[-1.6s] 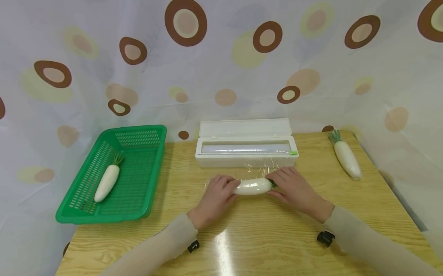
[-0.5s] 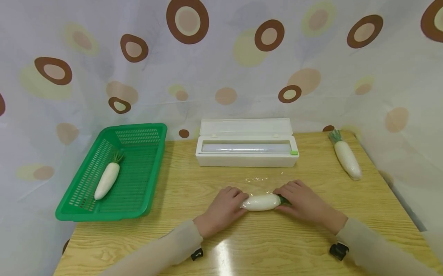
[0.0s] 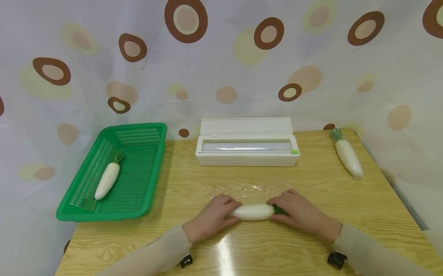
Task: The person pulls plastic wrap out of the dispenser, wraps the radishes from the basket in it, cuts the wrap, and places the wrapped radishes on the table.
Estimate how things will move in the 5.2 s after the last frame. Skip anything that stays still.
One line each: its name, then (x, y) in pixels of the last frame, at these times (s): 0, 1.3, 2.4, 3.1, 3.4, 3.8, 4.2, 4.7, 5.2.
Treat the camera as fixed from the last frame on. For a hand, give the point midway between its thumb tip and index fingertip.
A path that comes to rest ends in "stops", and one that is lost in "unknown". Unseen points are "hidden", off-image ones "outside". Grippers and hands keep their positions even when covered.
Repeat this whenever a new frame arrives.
white radish in plastic wrap: (255, 212) (252, 199) (251, 192) (250, 195) (250, 192) (252, 200) stops
left hand: (246, 209) (243, 198) (239, 190) (236, 195) (235, 190) (235, 198) (235, 196) (227, 195) (228, 191)
right hand: (271, 209) (270, 196) (272, 190) (271, 190) (270, 190) (272, 194) (267, 195) stops

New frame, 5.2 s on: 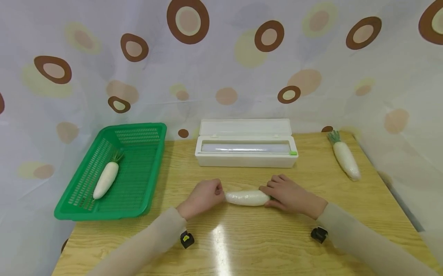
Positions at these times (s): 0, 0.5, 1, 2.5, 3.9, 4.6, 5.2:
left hand: (227, 192) (232, 188) (239, 190) (240, 193) (235, 193) (236, 193) (239, 197)
right hand: (266, 194) (265, 194) (265, 193) (265, 191) (285, 188) (281, 182) (263, 194)

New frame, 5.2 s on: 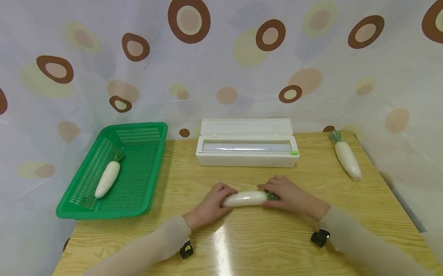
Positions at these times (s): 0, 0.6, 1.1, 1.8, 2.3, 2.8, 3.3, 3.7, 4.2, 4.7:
white radish in plastic wrap: (249, 199) (254, 206) (260, 205) (269, 207) (292, 178) (325, 151) (321, 155) (322, 156) (320, 152) (320, 152)
left hand: (240, 197) (247, 206) (251, 210) (257, 215) (246, 210) (240, 208) (238, 208) (237, 203) (219, 158) (213, 150)
right hand: (264, 194) (265, 195) (277, 183) (269, 199) (293, 171) (327, 143) (322, 146) (321, 144) (295, 148) (288, 154)

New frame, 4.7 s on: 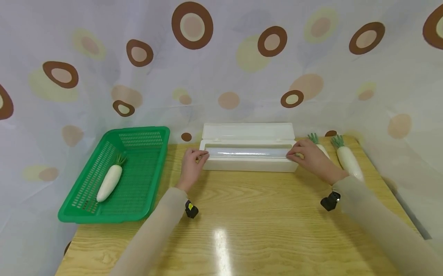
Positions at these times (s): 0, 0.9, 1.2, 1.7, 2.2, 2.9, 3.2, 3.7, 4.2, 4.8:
sheet of clear plastic wrap: hidden (247, 153) (247, 154) (248, 153) (248, 152) (248, 147) (248, 146) (248, 142) (249, 139) (250, 136)
left hand: (214, 154) (215, 154) (215, 153) (216, 150) (216, 151) (214, 144) (212, 141) (209, 136) (207, 130) (205, 122)
right hand: (289, 158) (288, 152) (288, 151) (288, 149) (289, 147) (291, 141) (293, 137) (297, 130) (300, 125) (305, 116)

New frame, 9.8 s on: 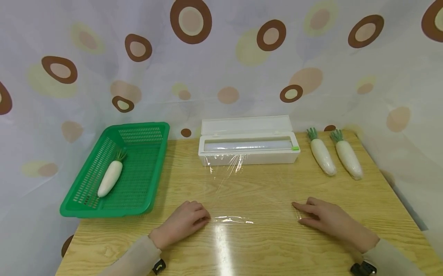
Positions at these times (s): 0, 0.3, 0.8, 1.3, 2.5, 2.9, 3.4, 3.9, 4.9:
white radish with green leaves: (111, 176) (111, 176) (114, 174) (115, 172) hidden (118, 173) (126, 159) (162, 152) (254, 197)
left hand: (215, 217) (213, 208) (160, 143) (129, 152) unknown

